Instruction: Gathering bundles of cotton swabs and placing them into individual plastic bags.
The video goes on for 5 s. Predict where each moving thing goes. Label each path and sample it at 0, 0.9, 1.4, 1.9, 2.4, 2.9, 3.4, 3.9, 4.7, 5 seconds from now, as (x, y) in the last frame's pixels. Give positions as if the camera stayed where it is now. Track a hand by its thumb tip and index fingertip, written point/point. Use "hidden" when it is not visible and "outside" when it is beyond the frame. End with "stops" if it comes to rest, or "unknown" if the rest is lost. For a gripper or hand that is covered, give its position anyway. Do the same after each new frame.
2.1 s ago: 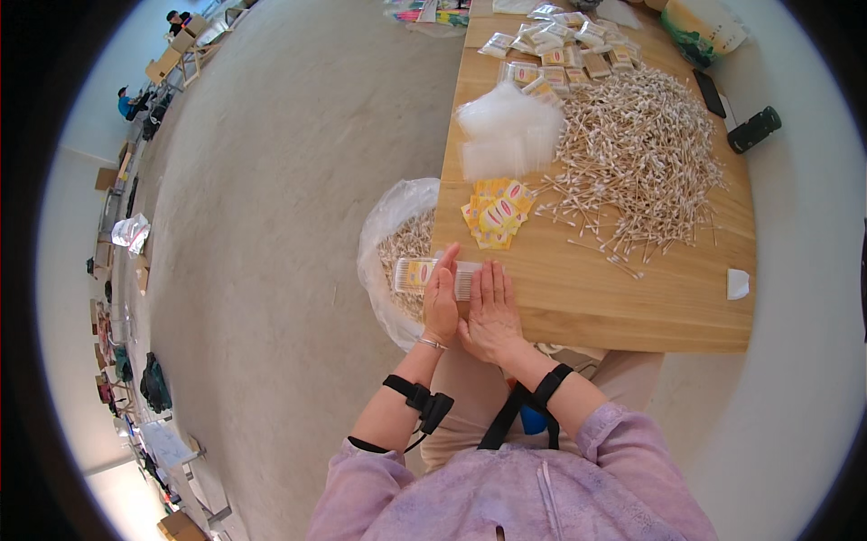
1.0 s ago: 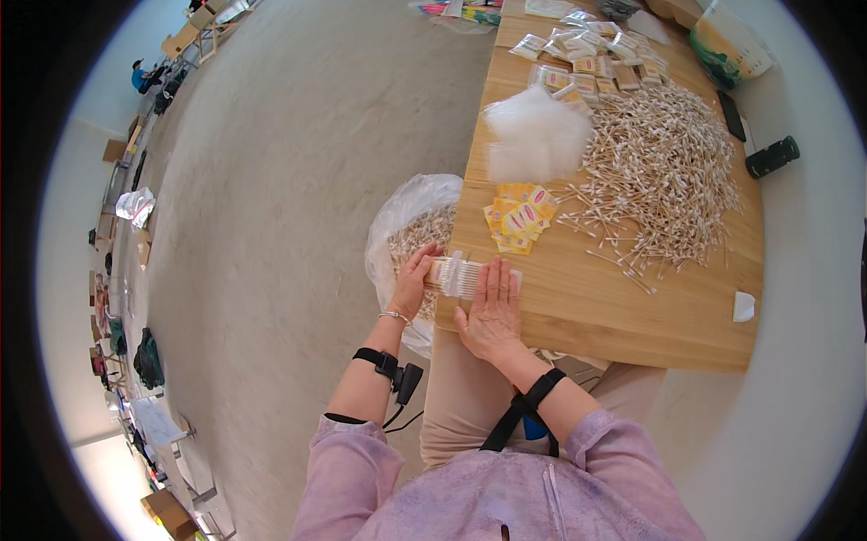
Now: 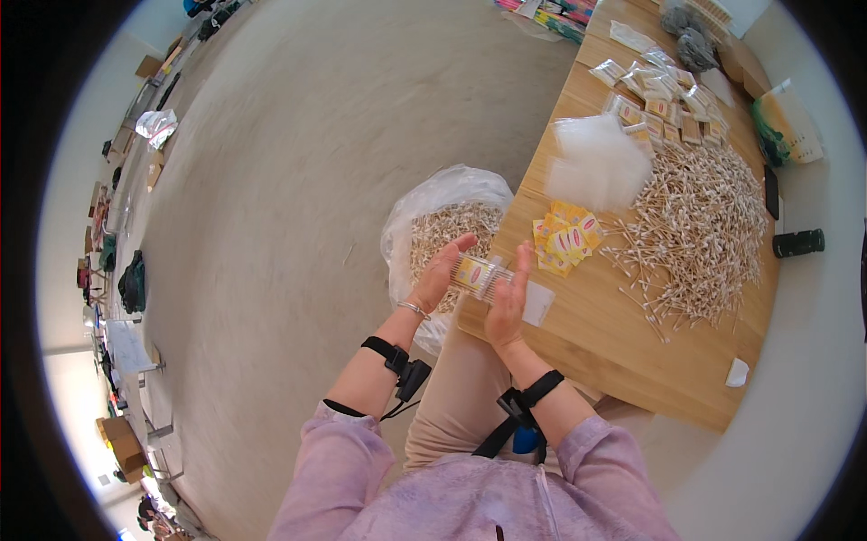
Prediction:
clear bag of cotton swabs with yellow label: (475, 275) (456, 268) (458, 264) (461, 266) (459, 265) (466, 267) (462, 267) (466, 268) (420, 251) (459, 264)
left hand: (456, 244)/(473, 237) (469, 269)/(470, 272) (477, 260)/(474, 255) (465, 275)/(466, 283) (475, 271)/(472, 268) (461, 248)/(462, 252) (461, 261)/(463, 262) (461, 248)/(466, 256) (412, 230)/(414, 238) (463, 247)/(462, 252)
right hand: (499, 279)/(519, 247) (481, 270)/(487, 240) (477, 268)/(478, 243) (477, 267)/(478, 246) (472, 267)/(476, 243) (478, 264)/(482, 242) (474, 266)/(480, 241) (481, 264)/(484, 236) (447, 249)/(471, 221) (481, 251)/(485, 227)

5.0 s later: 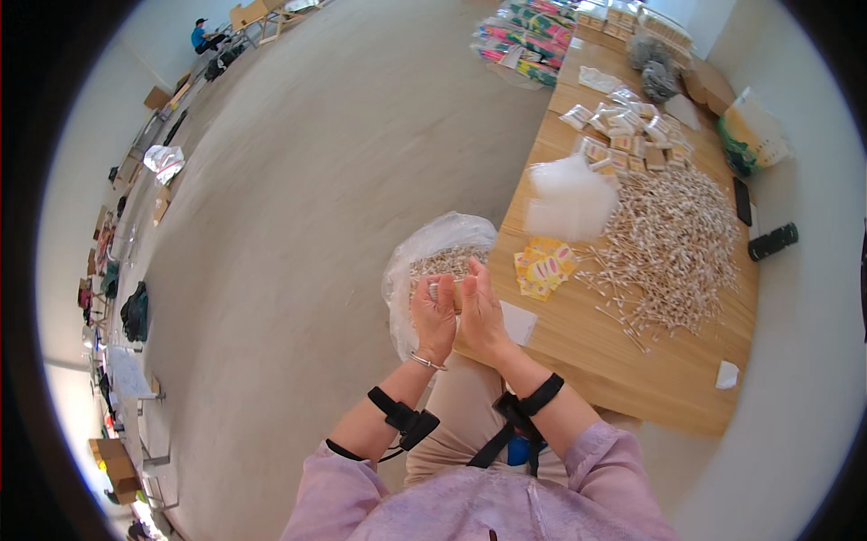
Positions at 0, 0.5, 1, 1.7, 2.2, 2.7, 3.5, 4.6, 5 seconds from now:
clear bag of cotton swabs with yellow label: (450, 291) (540, 348) (560, 355) (560, 363) (567, 360) (568, 360) (577, 366) (571, 357) (568, 356)
left hand: (453, 276)/(453, 282) (551, 360)/(559, 351) (572, 379)/(582, 369) (567, 382)/(577, 374) (565, 389)/(576, 377) (571, 383)/(583, 371) (579, 388)/(590, 375) (567, 351)/(566, 351) (561, 356)/(563, 354)
right hand: (467, 278)/(471, 260) (544, 332)/(551, 323) (582, 367)/(583, 353) (577, 369)/(589, 368) (588, 375)/(596, 362) (601, 371)/(606, 358) (603, 373)/(612, 371) (577, 360)/(578, 360) (573, 362)/(577, 361)

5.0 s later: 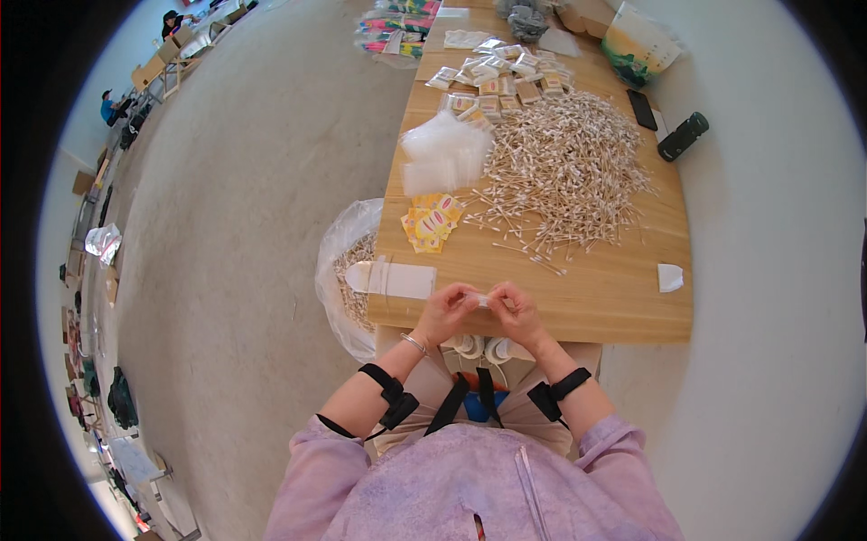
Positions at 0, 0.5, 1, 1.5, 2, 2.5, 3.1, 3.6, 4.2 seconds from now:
left hand: (475, 301)/(477, 299) (468, 305)/(477, 297) (468, 297)/(471, 282) (475, 292)/(476, 287) (474, 289)/(474, 290) (474, 284)/(474, 287) (476, 300)/(475, 285) (478, 300)/(474, 282) (475, 296)/(470, 276)
right hand: (489, 305)/(492, 302) (495, 304)/(492, 296) (495, 302)/(493, 291) (485, 295)/(484, 289) (486, 289)/(486, 293) (489, 286)/(486, 287) (480, 302)/(483, 285) stops

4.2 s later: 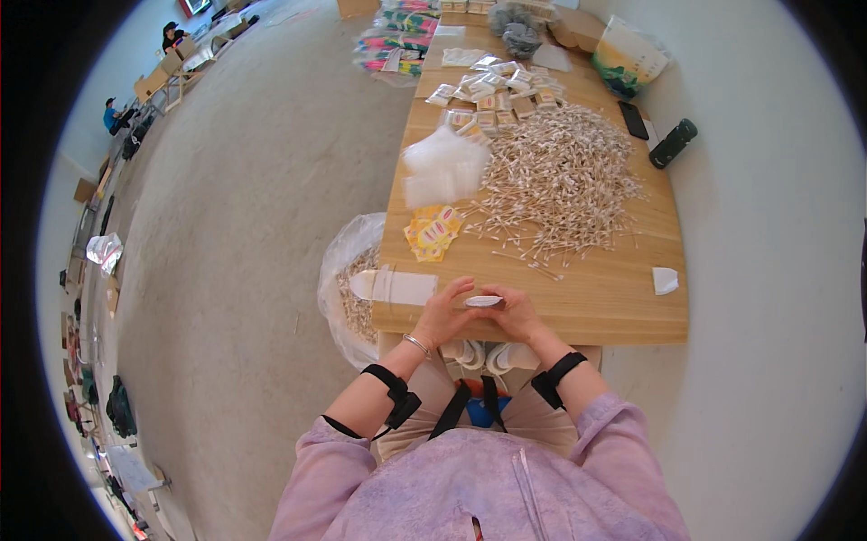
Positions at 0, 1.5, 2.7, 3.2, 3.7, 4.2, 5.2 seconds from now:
right hand: (481, 307)/(480, 296) (482, 290)/(482, 284) (491, 293)/(492, 288) (497, 289)/(501, 282) (498, 288)/(505, 282) (493, 295)/(490, 286) (494, 294)/(493, 287)

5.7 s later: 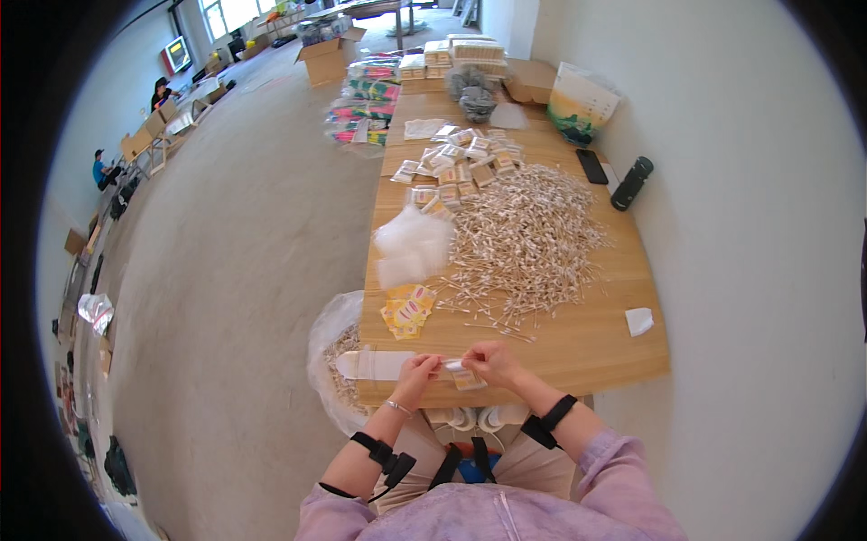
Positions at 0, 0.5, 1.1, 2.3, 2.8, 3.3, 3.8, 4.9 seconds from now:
empty clear plastic bag: hidden hidden hidden (372, 351) (366, 369) (370, 369) (355, 370) (327, 361)
left hand: (438, 360)/(441, 360) (413, 374)/(409, 373) (416, 376)/(410, 375) (377, 357)/(376, 353) (370, 371)/(372, 371) (372, 378)/(367, 381) (364, 374)/(355, 362) (339, 371)/(331, 368)
right hand: (464, 362)/(466, 362) (485, 231)/(488, 230) (410, 270)/(432, 249) (373, 345)/(381, 350) (372, 362)/(377, 366) (391, 365)/(395, 367) (365, 359)/(364, 362) (346, 357)/(347, 351)

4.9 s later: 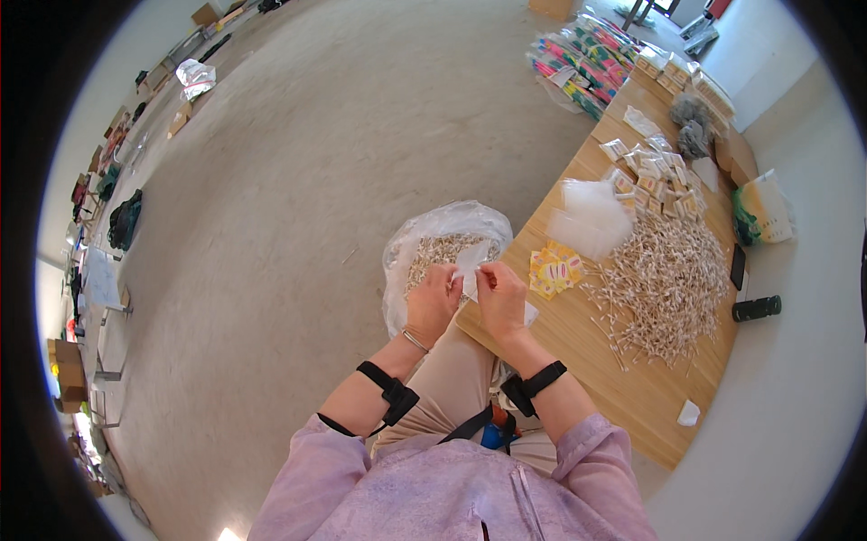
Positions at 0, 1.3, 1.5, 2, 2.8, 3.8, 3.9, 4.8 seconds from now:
empty clear plastic bag: (470, 268) (455, 270) (454, 274) (455, 273) (470, 277) stops
bunch of loose cotton swabs: hidden hidden hidden hidden (612, 341) (582, 331) (584, 332) (581, 338)
left hand: (463, 281)/(459, 273) (461, 288)/(454, 287) (461, 289)/(453, 288) (458, 295)/(418, 269) (579, 350)/(599, 318) (576, 334)/(583, 319) (576, 326)/(583, 310) (575, 344)/(583, 334)
right hand: (480, 273)/(485, 269) (482, 268)/(482, 265) (476, 270)/(477, 268) (565, 283)/(578, 271) (601, 356)/(624, 337) (585, 338)/(593, 326) (592, 344)/(602, 330) (619, 337)/(624, 335)

